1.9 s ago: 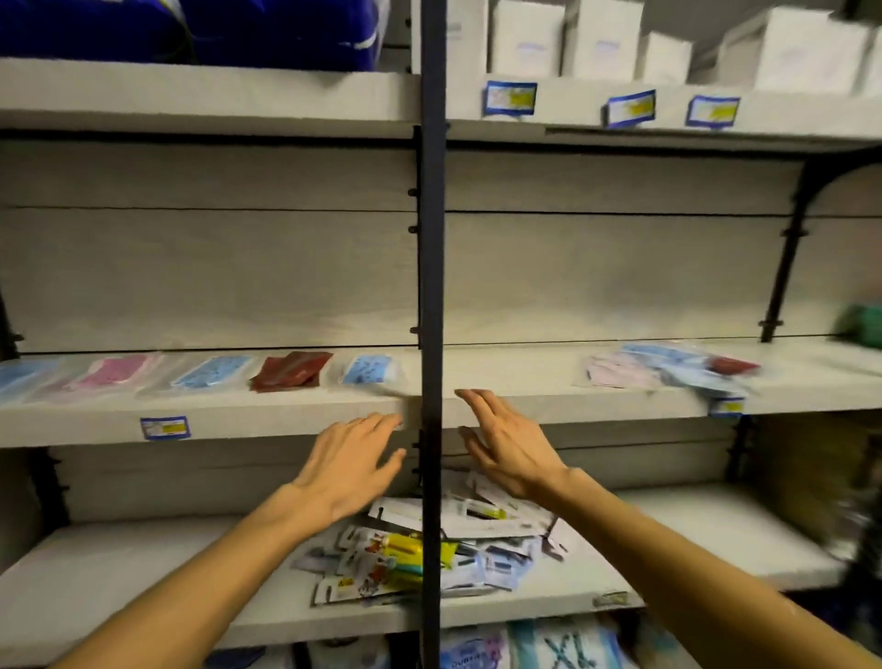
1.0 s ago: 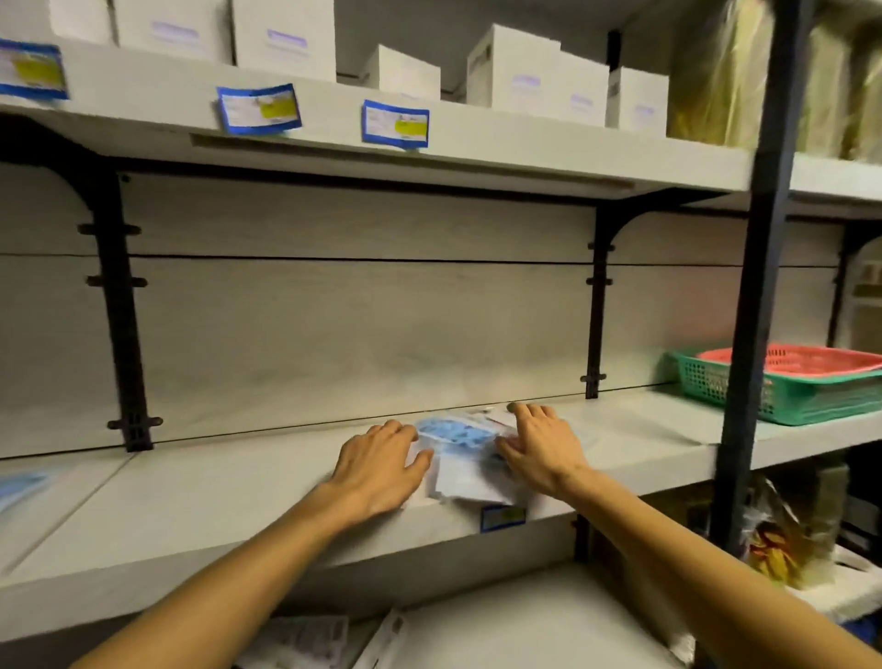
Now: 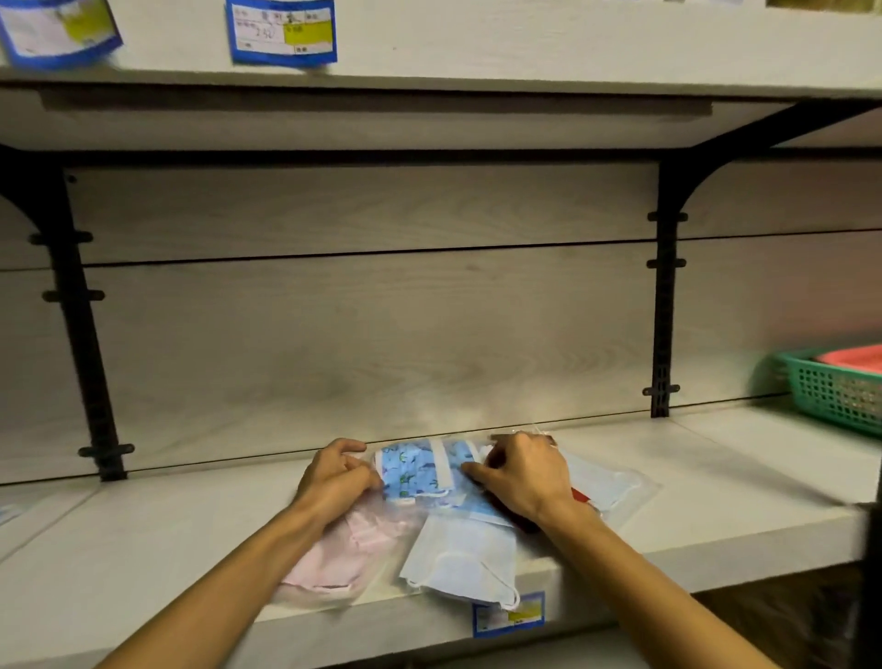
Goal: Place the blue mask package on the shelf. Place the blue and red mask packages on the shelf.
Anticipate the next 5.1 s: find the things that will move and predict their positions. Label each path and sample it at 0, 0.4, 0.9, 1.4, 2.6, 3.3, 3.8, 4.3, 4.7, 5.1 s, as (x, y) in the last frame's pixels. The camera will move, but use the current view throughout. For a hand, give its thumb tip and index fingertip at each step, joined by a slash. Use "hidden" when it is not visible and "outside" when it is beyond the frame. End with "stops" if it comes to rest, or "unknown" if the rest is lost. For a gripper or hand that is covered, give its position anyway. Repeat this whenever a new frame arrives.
blue dinosaur-print mask package: (412, 469) (397, 465) (377, 455) (259, 433) outside outside outside outside stops
blue dinosaur-print mask package: (464, 466) (481, 445) (508, 425) (412, 390) outside outside outside hidden hidden hidden
left hand: (378, 486)/(370, 456) (347, 477)/(356, 449) (340, 472)/(344, 462) (223, 464)/(251, 436) outside outside outside outside outside outside
right hand: (462, 459)/(494, 473) (514, 433)/(514, 432) (520, 425)/(515, 419) (400, 422)/(401, 410) outside outside outside outside outside outside

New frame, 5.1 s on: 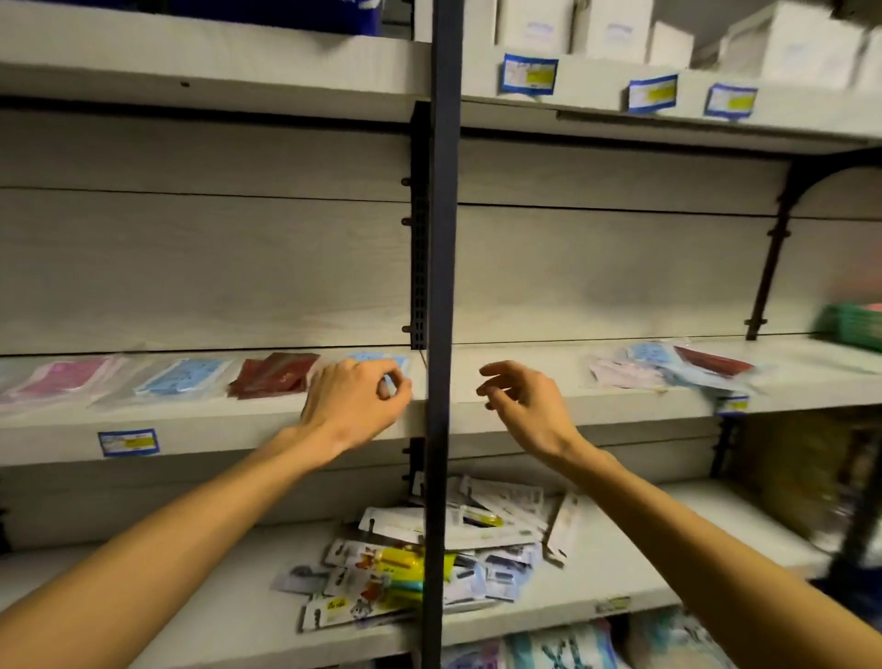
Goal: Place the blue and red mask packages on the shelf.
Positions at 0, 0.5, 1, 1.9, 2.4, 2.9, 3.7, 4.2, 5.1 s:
blue dinosaur-print mask package: (649, 353) (649, 353) (649, 353) (629, 338) (602, 337) (469, 397) (223, 397) (261, 333) (363, 365)
red mask package: (712, 361) (712, 361) (712, 361) (718, 312) (669, 300) (543, 351) (304, 354) (298, 364) (272, 370)
left hand: (407, 381)/(400, 388) (616, 380)/(599, 384) (674, 341)/(645, 339) (625, 341)/(609, 329) (597, 332)/(593, 329) (467, 368)/(460, 364) (186, 390)/(190, 354) (232, 329)/(234, 302) (329, 337)/(328, 323)
right hand: (487, 387)/(478, 369) (704, 388)/(698, 372) (737, 355)/(744, 344) (735, 318)/(733, 316) (683, 315)/(693, 308) (558, 370)/(567, 360) (317, 365)/(325, 347) (316, 347)/(307, 351) (380, 342)/(404, 322)

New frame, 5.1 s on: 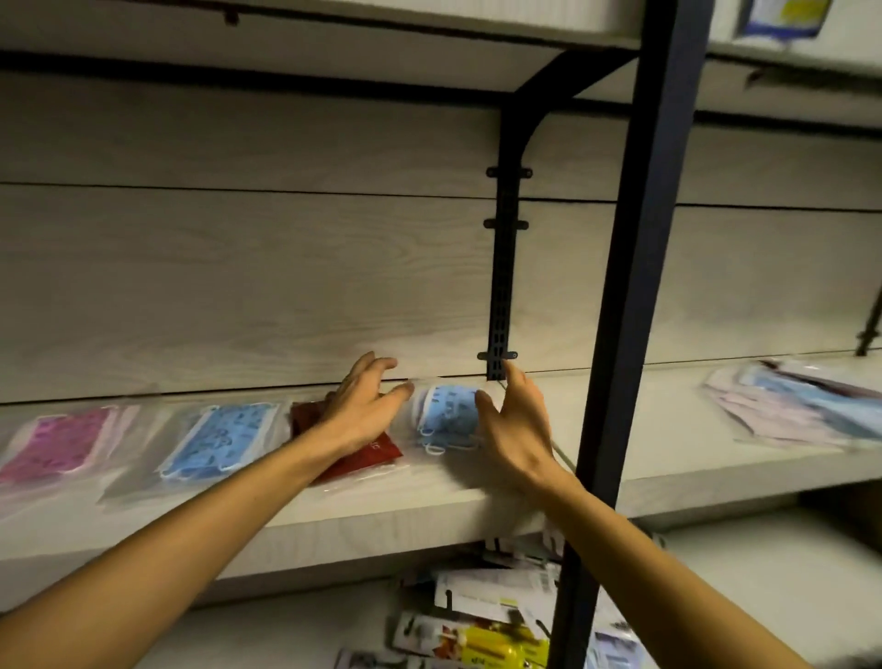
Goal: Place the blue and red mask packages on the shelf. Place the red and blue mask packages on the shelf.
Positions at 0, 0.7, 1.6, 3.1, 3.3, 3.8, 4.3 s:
bunch of red mask packages: (820, 382) (820, 382) (820, 382) (802, 385) (805, 372) (799, 337) (837, 307)
plain light blue mask package: outside outside outside (855, 337) (849, 336) (864, 325) (836, 307)
left hand: (407, 381)/(398, 359) (677, 534)/(683, 497) (865, 404)/(826, 387) (794, 379)/(771, 354) (795, 366)/(784, 351) (780, 331)/(772, 324) (815, 300)/(800, 286)
right hand: (480, 390)/(504, 359) (725, 475)/(722, 409) outside outside/(862, 327) outside/(854, 330) outside outside/(861, 319)

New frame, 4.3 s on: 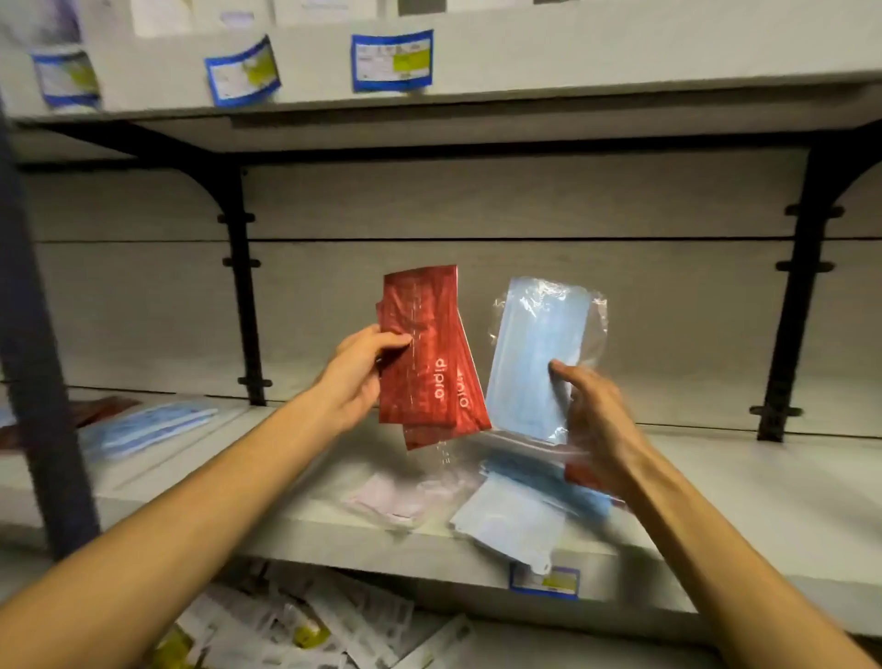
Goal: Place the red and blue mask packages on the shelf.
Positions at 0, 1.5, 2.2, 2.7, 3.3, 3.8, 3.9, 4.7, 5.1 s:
bunch of red mask packages: (430, 356) outside outside outside outside (25, 399) (31, 408) (31, 426) (31, 426)
plain light blue mask package: (540, 360) outside outside outside stops
left hand: (411, 345)/(415, 330) outside outside outside outside (25, 385)/(48, 376) (39, 397)/(66, 379) outside outside
right hand: (549, 364)/(538, 377) outside outside outside outside (59, 390)/(50, 394) (55, 402)/(56, 403) (17, 437)/(64, 407) outside

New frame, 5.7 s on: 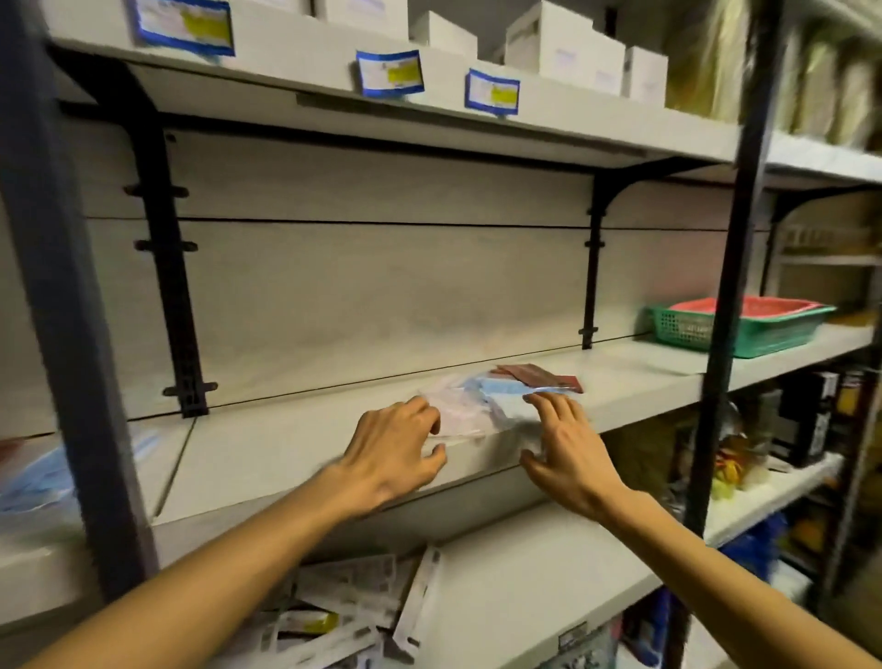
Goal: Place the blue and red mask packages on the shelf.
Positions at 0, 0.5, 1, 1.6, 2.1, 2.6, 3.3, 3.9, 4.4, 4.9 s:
blue cartoon-print mask package: (513, 386) (513, 386) (513, 386) (476, 351) (432, 384) (112, 583) outside outside outside outside
red mask package: (531, 375) (531, 375) (534, 367) (541, 327) (476, 329) (244, 413) outside outside outside outside
left hand: (446, 441)/(438, 426) (519, 385)/(502, 371) (514, 385)/(493, 374) (469, 350)/(454, 354) (417, 390)/(406, 378) (3, 635)/outside outside outside outside outside
right hand: (519, 452)/(525, 395) (551, 375)/(566, 363) (536, 377)/(555, 370) (558, 341)/(553, 321) (510, 352)/(518, 336) (295, 455)/(321, 422) outside outside outside outside

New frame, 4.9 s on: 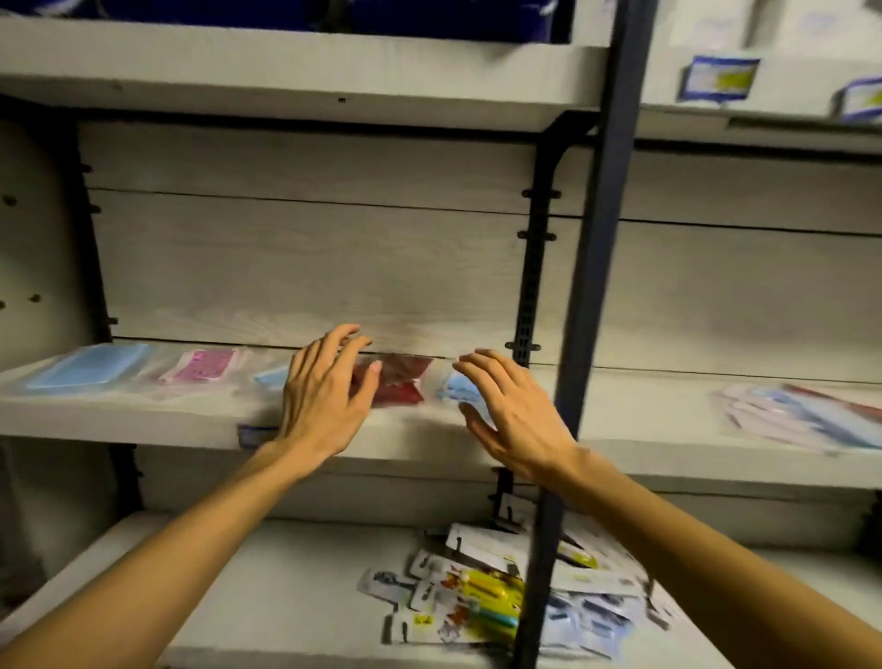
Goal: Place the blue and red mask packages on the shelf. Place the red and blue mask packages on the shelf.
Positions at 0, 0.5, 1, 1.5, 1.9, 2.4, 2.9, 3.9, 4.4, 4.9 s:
plain light blue mask package: (841, 421) (841, 421) (841, 421) (862, 428) outside outside (870, 365) (465, 418) (416, 355) (378, 338)
red mask package: (841, 403) (841, 403) (841, 403) (841, 403) (841, 403) (827, 394) (804, 356) (355, 411) (299, 390) (287, 358)
left hand: (375, 366)/(366, 348) (722, 485)/(731, 444) (841, 433)/(836, 410) (777, 379)/(784, 369) (834, 382)/(811, 371) (800, 387)/(784, 351) (776, 367)/(763, 352) (310, 426)/(300, 414) (278, 351)/(280, 351) (267, 324)/(278, 328)
right hand: (461, 406)/(461, 363) (816, 471)/(805, 418) outside (857, 407)/(854, 416) outside outside outside (485, 418)/(488, 404) (434, 343)/(432, 333) (404, 329)/(400, 330)

